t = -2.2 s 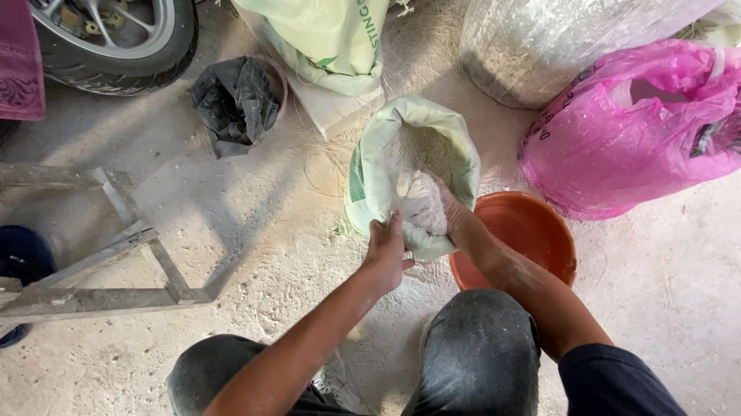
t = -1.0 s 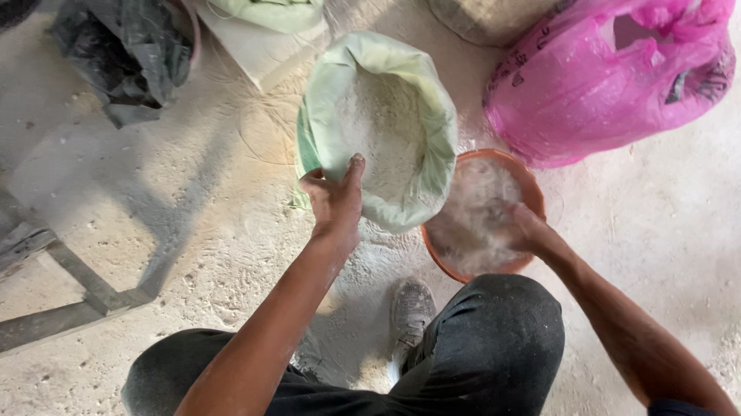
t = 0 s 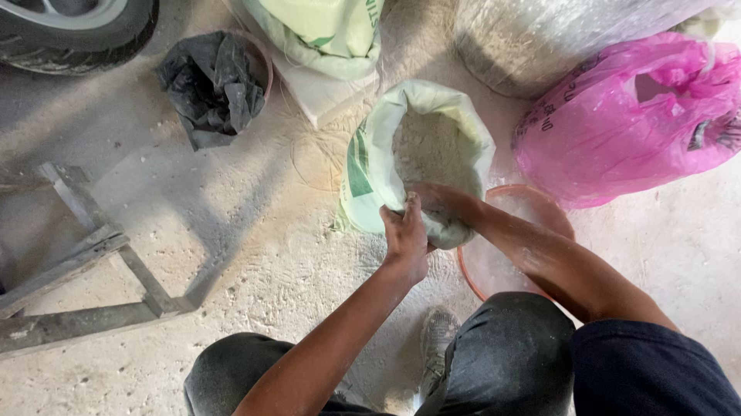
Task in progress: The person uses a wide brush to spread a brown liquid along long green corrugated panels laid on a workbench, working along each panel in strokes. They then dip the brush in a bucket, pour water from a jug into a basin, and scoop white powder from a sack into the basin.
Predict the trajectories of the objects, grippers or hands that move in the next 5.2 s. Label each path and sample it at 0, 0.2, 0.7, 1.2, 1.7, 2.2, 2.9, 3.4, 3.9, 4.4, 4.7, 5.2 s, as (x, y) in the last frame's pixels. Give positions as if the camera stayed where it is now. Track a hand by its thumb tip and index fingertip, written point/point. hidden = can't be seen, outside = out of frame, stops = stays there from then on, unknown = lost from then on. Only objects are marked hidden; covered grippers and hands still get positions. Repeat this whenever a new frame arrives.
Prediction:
left hand: (413, 194)/(399, 203) (414, 193)/(405, 204) (404, 199)/(381, 211) (400, 202)/(386, 210) (406, 200)/(382, 217) (407, 198)/(388, 211) (404, 196)/(383, 210) (394, 202)/(380, 208) (396, 201)/(378, 214) (403, 197)/(390, 207) (407, 198)/(394, 209) (405, 196)/(388, 208)
right hand: (402, 189)/(395, 199) (423, 167)/(397, 184) (526, 189)/(495, 189) (519, 236)/(503, 237) (482, 200)/(479, 187) (420, 178)/(418, 169) (467, 166)/(442, 165) (534, 230)/(510, 227) (514, 245)/(506, 244) (385, 158)/(387, 149) (411, 202)/(408, 200) (459, 173)/(434, 174)

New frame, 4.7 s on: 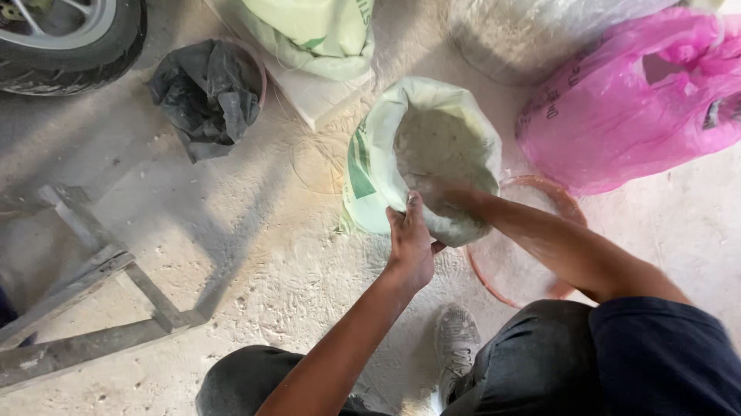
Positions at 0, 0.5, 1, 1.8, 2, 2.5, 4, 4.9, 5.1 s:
left hand: (411, 194)/(399, 205) (410, 192)/(393, 204) (402, 200)/(393, 203) (406, 197)/(384, 214) (407, 194)/(389, 207) (414, 189)/(403, 201) (404, 201)/(383, 217) (413, 200)/(402, 204) (411, 202)/(397, 211)
right hand: (416, 196)/(413, 194) (464, 164)/(437, 167) (549, 227)/(518, 221) (480, 184)/(478, 170) (399, 149)/(398, 127) (427, 184)/(415, 193) (523, 241)/(518, 217) (410, 167)/(406, 153) (429, 190)/(424, 185)

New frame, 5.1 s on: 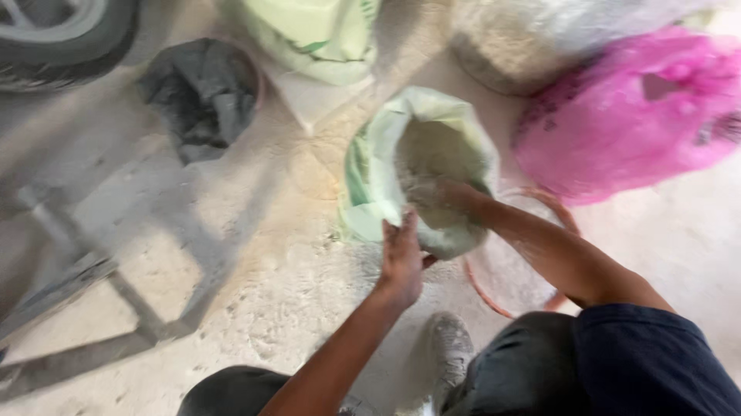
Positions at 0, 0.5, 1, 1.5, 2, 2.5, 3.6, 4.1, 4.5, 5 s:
left hand: (406, 210)/(391, 218) (393, 211)/(369, 223) (388, 214)/(371, 224) (389, 214)/(367, 227) (387, 189)/(372, 207) (406, 205)/(400, 198) (407, 203)/(403, 199) (401, 208)/(396, 203) (405, 209)/(400, 206) (408, 208)/(401, 203)
right hand: (422, 197)/(416, 192) (410, 175)/(392, 185) (533, 221)/(507, 224) (528, 244)/(508, 249) (506, 230)/(507, 219) (396, 157)/(389, 141) (515, 217)/(498, 209) (525, 242)/(513, 237) (530, 249)/(521, 248) (400, 158)/(403, 153)

